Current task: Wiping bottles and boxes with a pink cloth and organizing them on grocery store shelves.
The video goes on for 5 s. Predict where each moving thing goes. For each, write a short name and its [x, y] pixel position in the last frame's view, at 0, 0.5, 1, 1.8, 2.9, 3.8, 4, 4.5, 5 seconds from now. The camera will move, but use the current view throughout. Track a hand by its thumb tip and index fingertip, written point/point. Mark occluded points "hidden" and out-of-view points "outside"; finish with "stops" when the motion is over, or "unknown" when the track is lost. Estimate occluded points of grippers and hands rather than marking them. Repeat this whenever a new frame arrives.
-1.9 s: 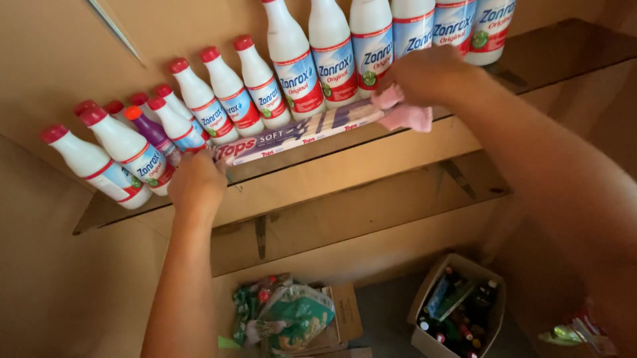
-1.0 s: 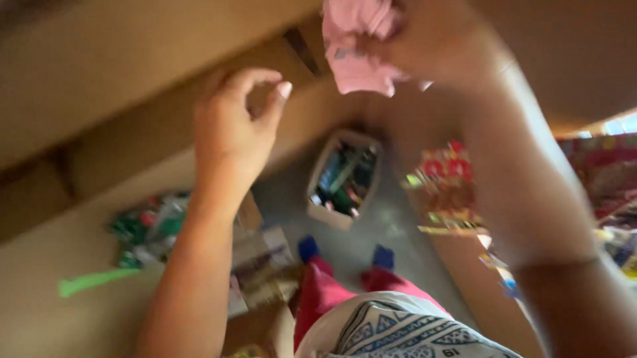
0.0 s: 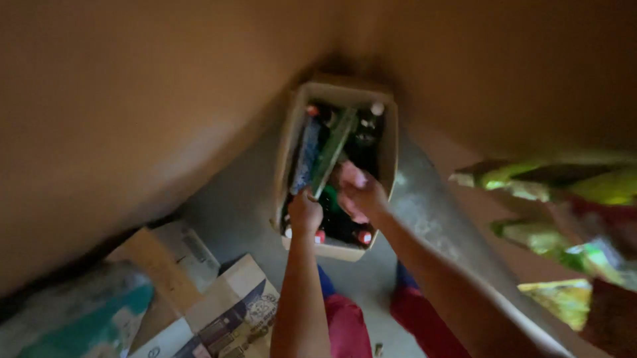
pink cloth: [350, 189] [322, 174] [335, 213] hidden hidden hidden hidden hidden hidden
green Tops Fresh detergent bar: [333, 151] [327, 139] [291, 204] hidden hidden hidden hidden hidden hidden
left hand: [307, 194]/[307, 185] [318, 196]/[310, 180] [315, 227]/[310, 195] unknown
right hand: [339, 184]/[344, 182] [310, 182]/[326, 172] [323, 212]/[329, 195] unknown

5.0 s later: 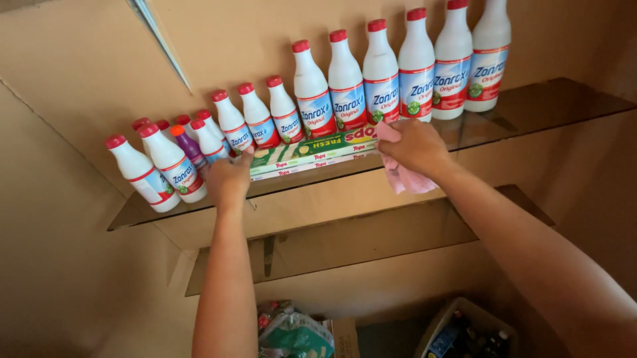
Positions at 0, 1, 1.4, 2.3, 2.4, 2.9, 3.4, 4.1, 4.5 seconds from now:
pink cloth: [401, 167] [408, 166] [414, 164] [458, 247] [464, 272] [464, 356] [424, 344] outside [431, 327]
blue Tops Royal Blue detergent bar: [441, 343] [441, 343] [441, 343] [441, 343] [441, 343] [441, 343] [433, 289] [427, 291] [417, 275]
left hand: [250, 150]/[234, 166] [244, 156]/[219, 171] [259, 170]/[234, 170] [377, 223]/[371, 219] [398, 247]/[393, 244] [417, 327]/[411, 322] [423, 334]/[420, 320] [420, 339]/[421, 329] [409, 326]/[408, 325]
right hand: [378, 144]/[385, 135] [388, 137]/[384, 131] [385, 143]/[391, 136] [440, 230]/[442, 228] [446, 251]/[453, 250] [456, 338]/[465, 333] [425, 333]/[423, 332] [428, 336]/[426, 338] [433, 318]/[430, 319]

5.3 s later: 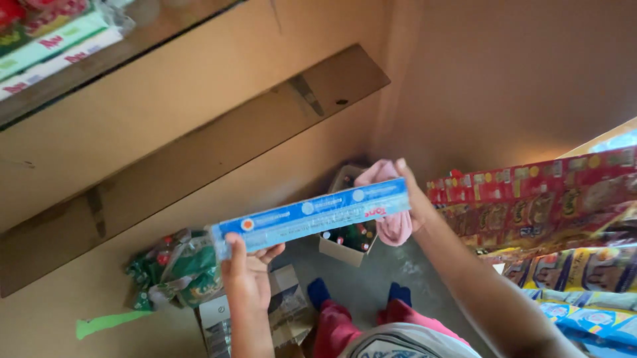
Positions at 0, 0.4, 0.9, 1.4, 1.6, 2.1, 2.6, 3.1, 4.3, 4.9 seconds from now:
pink cloth: [388, 204] [440, 225] [319, 265] [322, 157] [329, 183] [378, 151] [364, 127] [214, 63] [222, 68] [208, 87]
blue Tops Royal Blue detergent bar: [312, 218] [354, 211] [327, 175] [331, 216] [321, 214] [313, 245] [221, 210] [25, 105] [26, 90] [26, 103]
left hand: [233, 239]/[252, 226] [281, 205]/[278, 197] [290, 193]/[323, 179] [305, 206]/[321, 169] [297, 213]/[311, 178] [282, 247]/[309, 203] [51, 337]/[89, 275] outside outside outside
right hand: [396, 162]/[369, 192] [421, 218]/[405, 192] [308, 285]/[298, 240] [315, 189]/[310, 155] [302, 218]/[293, 179] [339, 123]/[336, 113] [325, 73]/[333, 77] outside [144, 49]/[176, 44] [138, 64]/[160, 54]

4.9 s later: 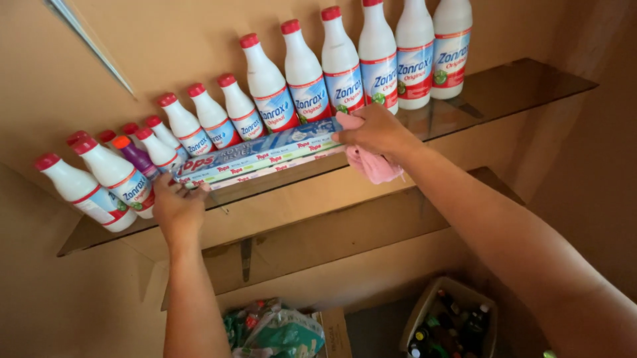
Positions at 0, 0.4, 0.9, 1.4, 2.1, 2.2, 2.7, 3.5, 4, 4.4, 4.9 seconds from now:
pink cloth: [370, 157] [395, 140] [495, 214] [465, 301] [439, 340] [435, 335] [424, 336] [449, 320] [491, 251] [537, 273] [587, 325]
blue Tops Royal Blue detergent bar: [261, 149] [303, 67] stops
brown sauce bottle with red cap: hidden hidden hidden [415, 317] [415, 317] [415, 317] [413, 319] [431, 314] [472, 237] [494, 256] [498, 249]
left hand: [206, 184]/[169, 172] [200, 183]/[157, 169] [395, 206]/[389, 200] [420, 299]/[420, 296] [416, 333]/[417, 333] [416, 335]/[419, 339] [419, 335]/[424, 343] [425, 337]/[422, 334] [476, 223]/[460, 220] [517, 194]/[509, 210] [485, 172]/[488, 198]
right hand: [336, 138]/[346, 134] [362, 128]/[361, 103] [470, 197]/[481, 179] [461, 285]/[463, 284] [436, 326]/[441, 325] [431, 325]/[435, 323] [422, 326]/[425, 322] [455, 307]/[451, 305] [493, 220]/[488, 219] [516, 218]/[494, 219] [568, 254]/[509, 248]

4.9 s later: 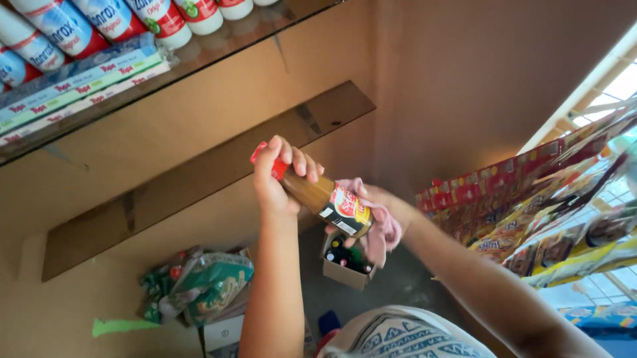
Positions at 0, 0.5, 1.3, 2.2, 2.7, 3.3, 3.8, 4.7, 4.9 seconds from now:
pink cloth: [376, 227] [380, 213] [377, 189] [348, 157] [343, 155] [353, 151] [333, 171] [349, 267] [343, 277]
brown sauce bottle with red cap: [318, 195] [335, 183] [325, 165] [326, 119] [320, 114] [319, 113] [286, 120] stops
left hand: [275, 144]/[287, 162] [355, 173]/[311, 161] [333, 161]/[305, 154] [342, 131]/[326, 115] [335, 128]/[322, 122] [326, 132]/[311, 129] [331, 171]/[325, 169] [329, 282]/[330, 278] [334, 283]/[335, 280]
right hand: [355, 184]/[328, 191] [375, 183]/[365, 179] [372, 175]/[370, 171] [328, 149]/[329, 126] [328, 145]/[326, 119] [337, 128]/[338, 115] [331, 143]/[330, 150] [346, 266]/[347, 256] [341, 275]/[342, 268]

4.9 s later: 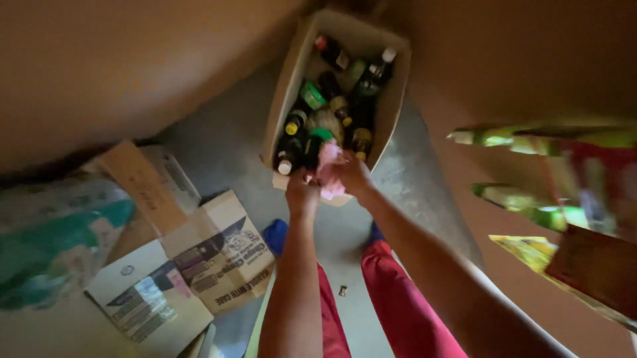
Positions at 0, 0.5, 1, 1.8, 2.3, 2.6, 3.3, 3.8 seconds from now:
pink cloth: [330, 169] [327, 172] [351, 216] hidden hidden hidden hidden hidden
dark soy sauce bottle with yellow label: [322, 186] [310, 190] [349, 244] hidden hidden hidden hidden hidden
left hand: [311, 176]/[311, 168] [307, 177]/[297, 181] [320, 301]/[300, 278] unknown
right hand: [327, 165]/[330, 147] [328, 175]/[328, 162] [363, 177]/[347, 186] unknown

